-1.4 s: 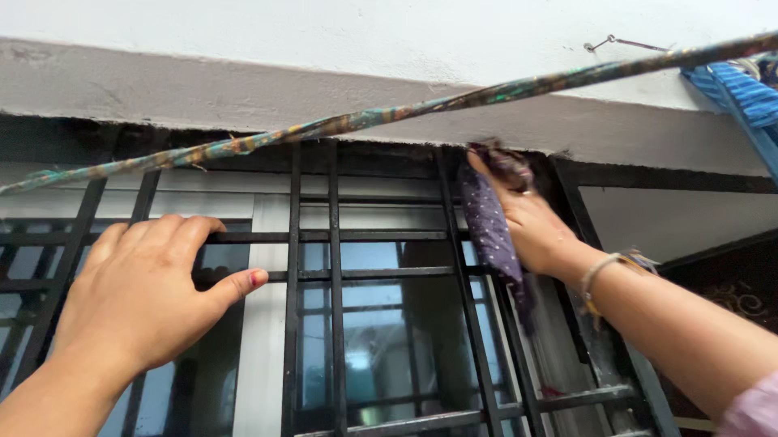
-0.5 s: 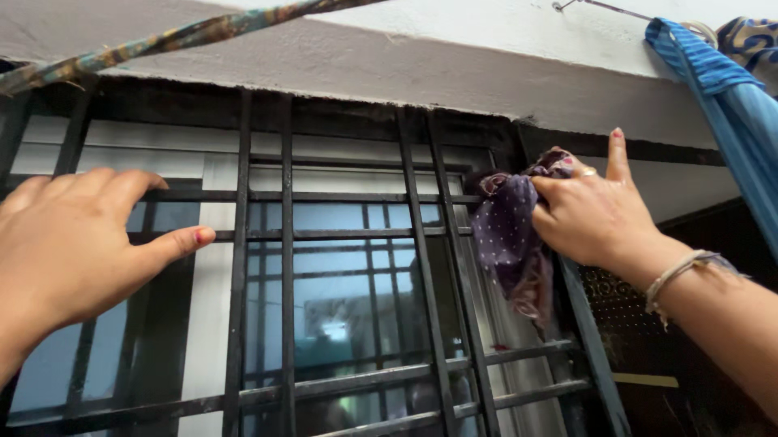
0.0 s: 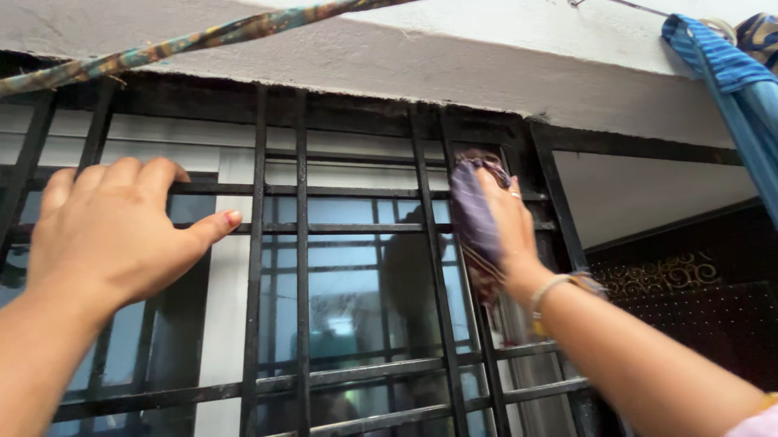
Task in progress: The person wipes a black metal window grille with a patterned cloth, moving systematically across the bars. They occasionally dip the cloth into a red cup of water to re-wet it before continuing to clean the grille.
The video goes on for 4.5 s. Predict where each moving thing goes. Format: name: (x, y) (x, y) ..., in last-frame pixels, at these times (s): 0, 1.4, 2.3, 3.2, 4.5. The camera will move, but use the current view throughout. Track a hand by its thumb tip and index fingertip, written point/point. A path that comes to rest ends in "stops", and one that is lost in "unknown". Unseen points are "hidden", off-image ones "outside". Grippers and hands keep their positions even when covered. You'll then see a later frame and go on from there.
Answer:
purple patterned cloth: (477, 221) (470, 233) (519, 214) (506, 199) (543, 232)
left hand: (233, 218)/(167, 178) (426, 234)/(398, 187) (427, 233)/(396, 188) (426, 236)/(397, 184) (421, 237)/(393, 188)
right hand: (474, 201)/(479, 174) (481, 204)/(470, 167) (536, 181)/(512, 164) (505, 242)/(488, 214) (550, 223)/(545, 193)

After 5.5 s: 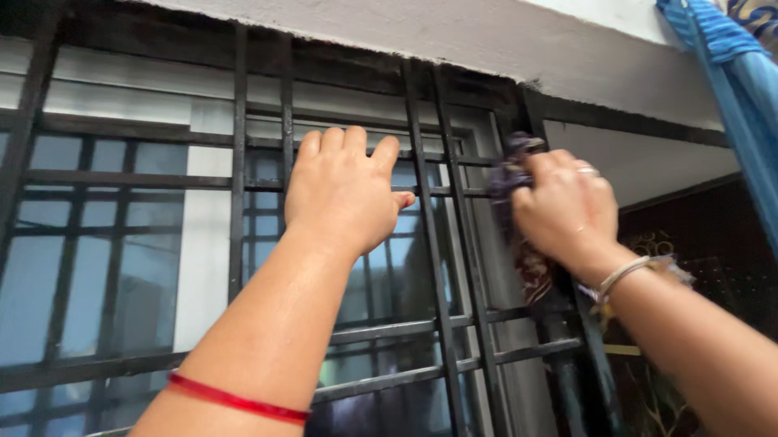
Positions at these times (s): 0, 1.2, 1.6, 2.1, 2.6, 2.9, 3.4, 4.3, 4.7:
purple patterned cloth: (518, 206) (511, 248) (554, 303) (551, 339) (533, 350) (596, 382) (608, 310) (613, 213) (539, 189)
left hand: (411, 200)/(381, 153) (410, 197)/(380, 148) (409, 198)/(377, 155) (389, 289)/(374, 221) (371, 337)/(342, 352) (370, 337)/(344, 352) (375, 341)/(347, 356) (376, 295)/(353, 291) (369, 166)/(338, 156)
right hand: (523, 186)/(526, 168) (545, 248)/(560, 233) (560, 305)/(580, 303) (504, 354)/(485, 291) (529, 337)/(520, 295) (509, 334)/(486, 307) (609, 276)/(602, 240) (592, 115)/(595, 91) (533, 136)/(531, 102)

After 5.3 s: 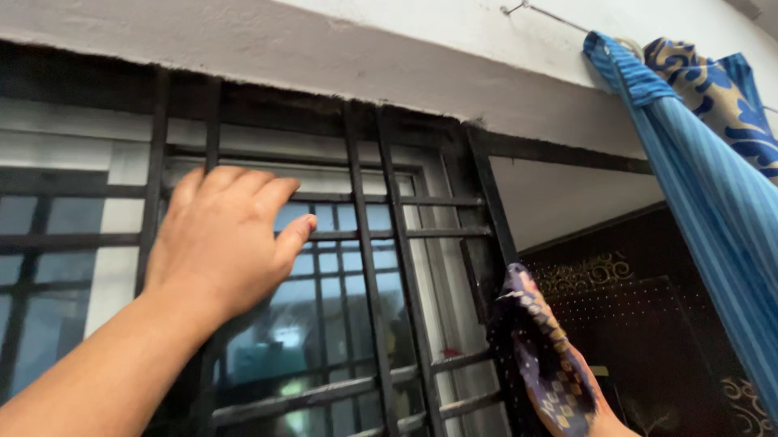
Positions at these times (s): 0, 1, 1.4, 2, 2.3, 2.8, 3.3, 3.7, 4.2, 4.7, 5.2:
purple patterned cloth: (541, 352) outside (550, 396) outside outside outside outside outside outside outside (397, 407)
left hand: (309, 221)/(286, 181) (243, 396)/(227, 374) (246, 393)/(224, 394) (243, 396)/(224, 390) (243, 395)/(221, 396) (241, 401)/(219, 395) (244, 396)/(219, 397) (241, 406)/(219, 400) (241, 408)/(219, 405) (235, 412)/(215, 408) (237, 419)/(217, 418)
right hand: (532, 349)/(523, 308) outside (500, 309)/(507, 296) outside/(529, 422) (497, 399)/(497, 339) (485, 410)/(484, 339) outside/(442, 392) outside/(501, 381) (498, 435)/(483, 388) (331, 402)/(348, 311) (359, 368)/(346, 282)

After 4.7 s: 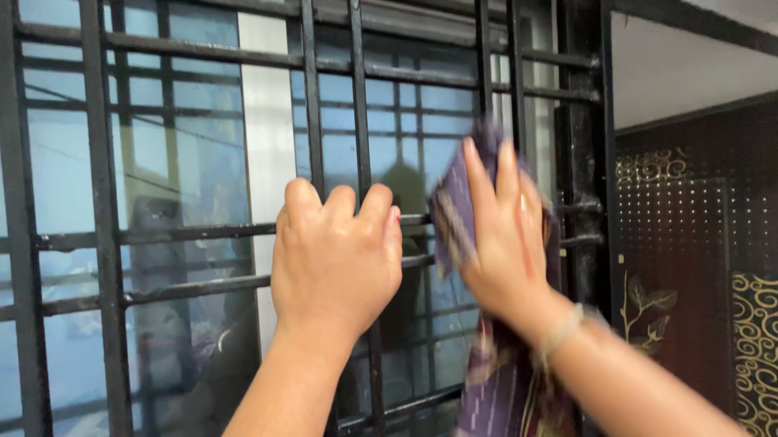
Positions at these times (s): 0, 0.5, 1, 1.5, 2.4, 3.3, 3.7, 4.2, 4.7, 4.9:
purple patterned cloth: (492, 267) (502, 232) (485, 241) (446, 268) (525, 338) (533, 362) outside (287, 400) (245, 402) (292, 362)
left hand: (392, 214)/(375, 210) (395, 218)/(377, 217) (384, 248)/(371, 184) (247, 246)/(194, 235) (241, 246)/(189, 238) (245, 257)/(200, 231) (352, 425)/(289, 310) (218, 364)/(234, 267) (305, 194)/(295, 200) (324, 245)/(297, 199)
right hand: (445, 225)/(472, 151) (469, 201)/(468, 127) (460, 264)/(447, 197) (371, 275)/(379, 189) (457, 303)/(436, 248) (461, 296)/(433, 254) (434, 383)/(380, 359) (448, 326)/(432, 266) (411, 245)/(425, 214) (414, 241)/(426, 215)

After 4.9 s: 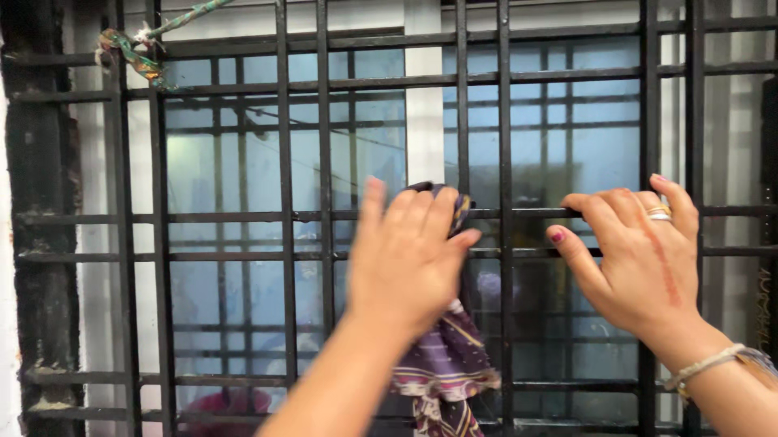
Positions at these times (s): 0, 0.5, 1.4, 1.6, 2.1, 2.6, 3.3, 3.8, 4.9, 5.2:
purple patterned cloth: (440, 316) (427, 272) (415, 321) (464, 278) (501, 367) (474, 361) (486, 380) (495, 397) (480, 407) (341, 397)
left hand: (469, 227)/(449, 189) (477, 219)/(455, 183) (407, 259)/(426, 232) (498, 271)/(501, 227) (510, 282)/(498, 228) (493, 238)/(499, 230) (442, 368)/(456, 317) (510, 421)/(505, 367) (466, 435)/(477, 379) (356, 397)/(346, 335)
right hand: (555, 230)/(571, 206) (550, 229)/(572, 201) (549, 241)/(573, 203) (547, 242)/(573, 202) (546, 244)/(574, 205) (555, 271)/(581, 199) (558, 279)/(584, 202) (562, 279)/(582, 203) (545, 386)/(572, 373) (491, 370)/(518, 328)

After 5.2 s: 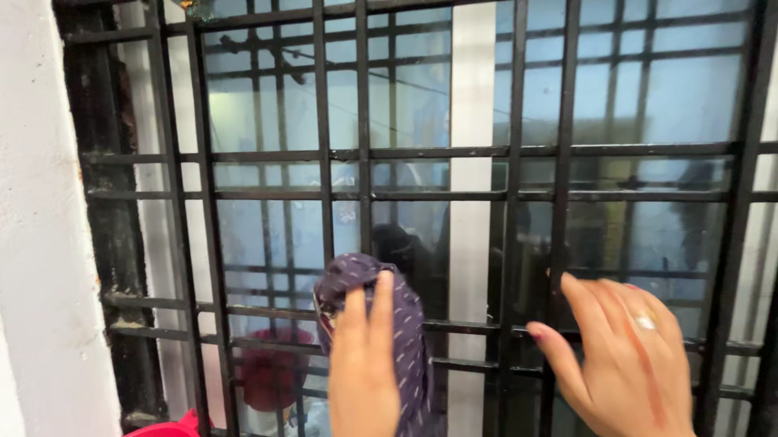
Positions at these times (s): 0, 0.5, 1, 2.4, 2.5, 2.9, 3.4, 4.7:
purple patterned cloth: (379, 334) (403, 345) (362, 329) (339, 280) (335, 279) (337, 318) (365, 334) (312, 376)
left hand: (394, 336)/(385, 275) (377, 314)/(389, 256) (334, 282)/(305, 220) (335, 215)/(342, 213) (324, 212)/(335, 209) (317, 239)/(344, 247) (349, 281)/(309, 248) (284, 350)/(302, 300)
right hand: (536, 319)/(569, 278) (548, 292)/(569, 311) (545, 294)/(572, 324) (535, 313)/(553, 310) (534, 314)/(554, 312) (536, 312)/(567, 319) (534, 314)/(560, 321) (408, 268)/(407, 213)

